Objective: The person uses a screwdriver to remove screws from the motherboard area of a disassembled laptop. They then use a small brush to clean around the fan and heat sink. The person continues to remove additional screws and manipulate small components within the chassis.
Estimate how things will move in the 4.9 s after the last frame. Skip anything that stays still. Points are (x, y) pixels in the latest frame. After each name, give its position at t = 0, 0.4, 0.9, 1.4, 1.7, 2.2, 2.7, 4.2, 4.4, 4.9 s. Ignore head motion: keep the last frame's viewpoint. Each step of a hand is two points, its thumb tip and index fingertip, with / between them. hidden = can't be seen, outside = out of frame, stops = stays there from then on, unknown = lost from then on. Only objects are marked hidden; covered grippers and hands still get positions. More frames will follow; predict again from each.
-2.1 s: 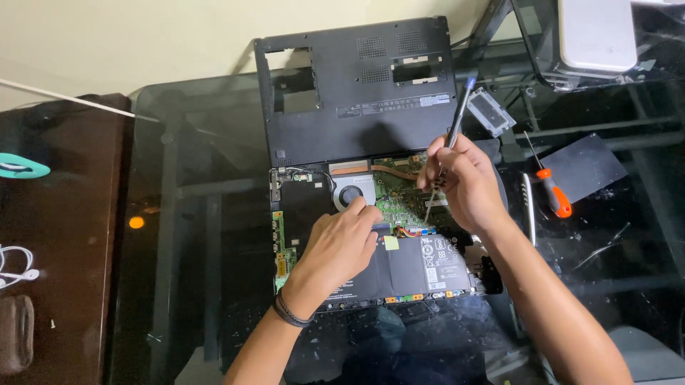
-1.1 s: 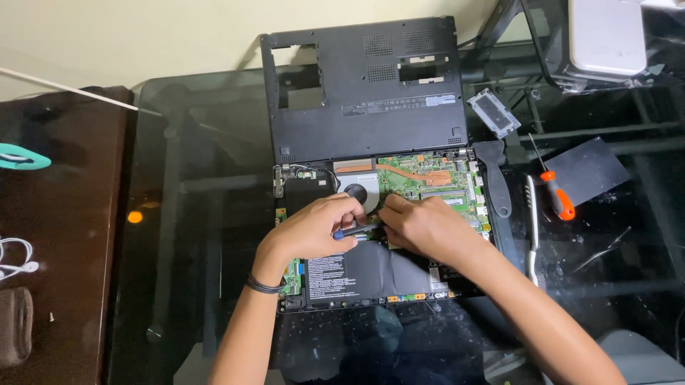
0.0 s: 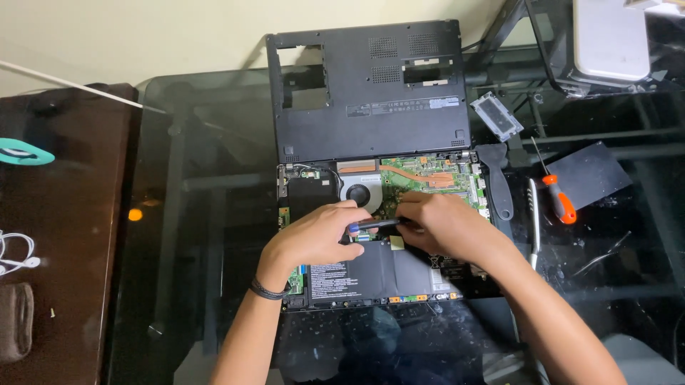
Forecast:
black precision screwdriver with blue cap: (383, 224) (388, 223) (391, 223) (395, 226) (398, 226) (399, 225) (400, 225) (401, 227) (402, 230) (415, 226)
left hand: (360, 248)/(367, 233) (368, 234)/(373, 226) (369, 228)/(373, 227) (371, 235)/(375, 230) (372, 236)/(374, 231) (371, 235)/(374, 231) (370, 236)/(374, 226) (373, 237)/(374, 234) (375, 243)/(375, 237) (375, 258)/(374, 230)
right hand: (402, 230)/(408, 227) (403, 234)/(400, 231) (400, 234)/(396, 226) (404, 234)/(394, 225) (403, 233)/(393, 222) (407, 233)/(394, 223) (410, 230)/(399, 226) (406, 235)/(395, 223) (405, 237)/(396, 229) (428, 229)/(421, 219)

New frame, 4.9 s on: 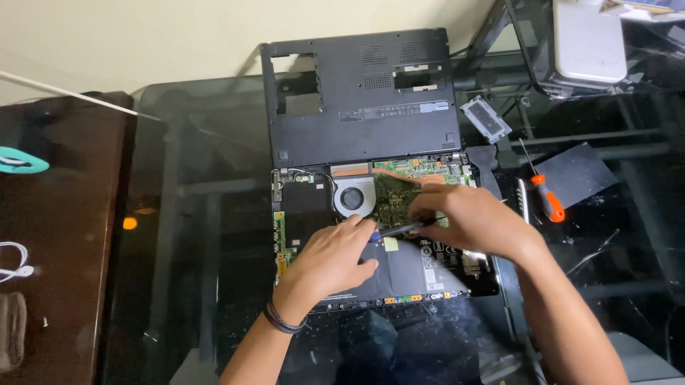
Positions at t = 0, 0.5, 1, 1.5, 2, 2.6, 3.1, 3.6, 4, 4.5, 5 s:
black precision screwdriver with blue cap: (408, 228) (413, 227) (406, 228) (404, 225) (445, 202) (356, 288) (352, 297) (352, 307) (328, 324) (328, 306) (328, 300)
left hand: (369, 261)/(369, 233) (380, 308)/(374, 247) (379, 306)/(367, 251) (373, 304)/(367, 241) (368, 277)/(359, 238) (343, 267)/(332, 245) (342, 263)/(332, 244) (342, 249)/(332, 242) (333, 313)/(345, 310) (340, 318)/(334, 316) (349, 317)/(311, 297)
right hand: (421, 231)/(414, 221) (425, 241)/(430, 234) (418, 240)/(425, 240) (416, 235)/(414, 230) (416, 210)/(408, 204) (341, 304)/(347, 287) (342, 312)/(347, 300) (339, 319)/(342, 308) (319, 323)/(329, 319) (335, 303)/(328, 311) (352, 295)/(341, 311)

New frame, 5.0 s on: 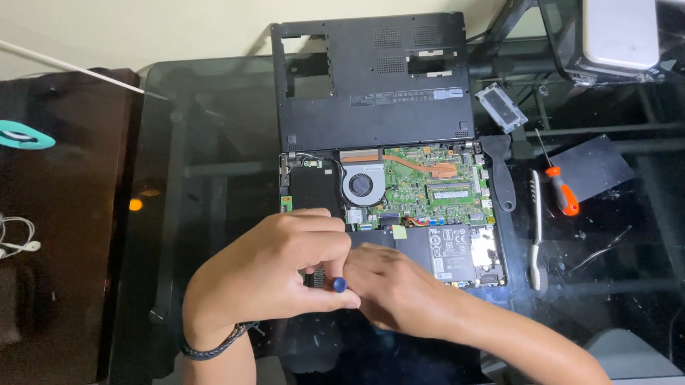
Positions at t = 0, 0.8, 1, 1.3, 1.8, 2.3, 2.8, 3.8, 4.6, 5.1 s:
black precision screwdriver with blue cap: (337, 284) (347, 290) (352, 293) (351, 290) (356, 289) (359, 274) (364, 273) (363, 274) (362, 288) (358, 281)
left hand: (358, 302)/(320, 281) (366, 306)/(336, 288) (359, 297)/(364, 286) (366, 295)/(356, 283) (365, 302)/(372, 281) (349, 303)/(353, 254) (335, 283)/(333, 242) (321, 270)/(322, 237) (356, 270)/(380, 280) (363, 300)/(347, 276)
right hand: (360, 281)/(350, 296) (346, 295)/(334, 286) (358, 311)/(334, 294) (369, 303)/(343, 286) (380, 306)/(340, 288) (358, 287)/(351, 273) (354, 285)/(348, 280) (353, 285)/(349, 284) (350, 302)/(353, 293) (371, 295)/(343, 282)

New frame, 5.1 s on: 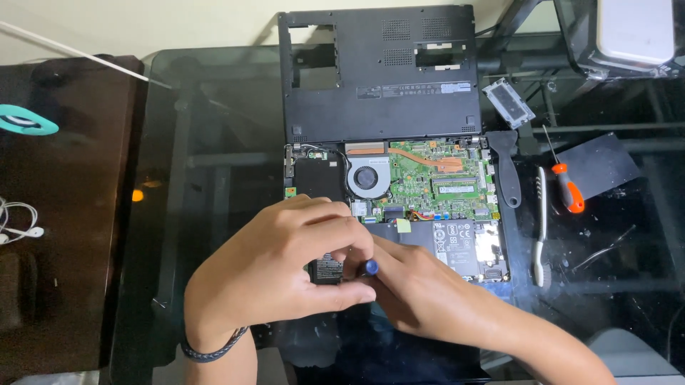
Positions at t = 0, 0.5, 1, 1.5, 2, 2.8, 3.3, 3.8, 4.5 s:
black precision screwdriver with blue cap: (365, 271) (368, 283) (371, 278) (374, 268) (384, 264) (356, 234) (359, 235) (360, 234) (319, 217)
left hand: (370, 289)/(355, 264) (365, 297)/(353, 263) (356, 289)/(347, 255) (371, 275)/(401, 233) (356, 266)/(368, 225) (331, 243)/(332, 220) (333, 241)/(334, 218) (333, 242)/(334, 218) (330, 220)/(307, 223)
right hand: (377, 285)/(349, 271) (368, 298)/(353, 282) (368, 290)/(360, 283) (349, 299)/(356, 271) (369, 278)/(367, 272) (357, 242)/(357, 235) (360, 243)/(359, 238) (358, 242)/(357, 237) (329, 222)/(310, 222)

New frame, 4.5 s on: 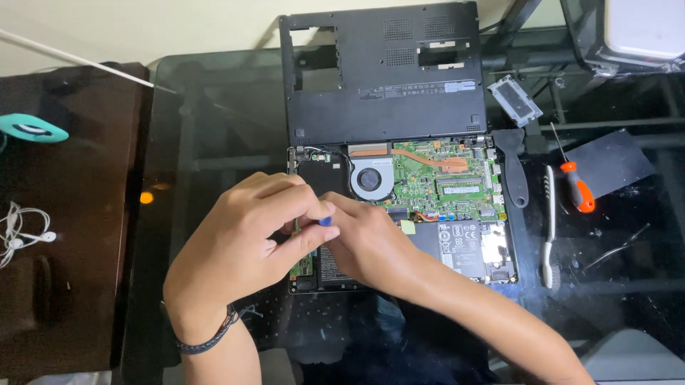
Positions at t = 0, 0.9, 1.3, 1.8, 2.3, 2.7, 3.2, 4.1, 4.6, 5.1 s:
black precision screwdriver with blue cap: (321, 221) (301, 219) (299, 207) (285, 199) (292, 203) (304, 196) (285, 200) (280, 210) (272, 214) (284, 213)
left hand: (332, 226)/(308, 229) (316, 222)/(267, 228) (312, 210)/(274, 217) (313, 201)/(285, 203) (318, 213)/(273, 211) (312, 208)/(318, 199) (306, 205)/(283, 211) (275, 212)/(295, 190) (285, 212)/(267, 223) (286, 213)/(282, 222)
right hand: (332, 226)/(313, 226) (346, 230)/(306, 226) (314, 215)/(315, 220) (335, 208)/(327, 178) (447, 141)/(436, 114) (456, 142)/(443, 118) (445, 152)/(429, 127) (465, 145)/(451, 126) (374, 186)/(361, 167) (368, 190)/(356, 169)

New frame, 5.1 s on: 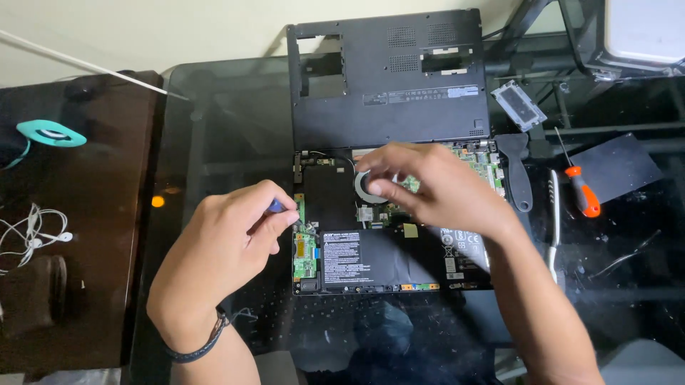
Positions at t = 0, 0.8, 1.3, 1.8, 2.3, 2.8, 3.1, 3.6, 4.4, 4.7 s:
black precision screwdriver with blue cap: (287, 214) (290, 204) (293, 199) (290, 198) (287, 189) (286, 191) (286, 195) (238, 182) (217, 183) (216, 185)
left hand: (289, 214)/(285, 223) (305, 198)/(270, 213) (295, 197)/(300, 185) (288, 189)/(287, 186) (285, 172)/(270, 176) (297, 176)/(252, 184) (298, 184)/(259, 194) (240, 166)/(220, 183) (213, 164)/(193, 181) (212, 166)/(191, 182)
right hand: (369, 192)/(358, 171) (294, 219)/(306, 222) (297, 206)/(302, 218) (297, 205)/(296, 212) (293, 201)/(299, 204) (290, 212)/(298, 205) (294, 210)/(285, 208) (310, 238)/(321, 228) (315, 229)/(313, 232) (311, 228)/(319, 237)

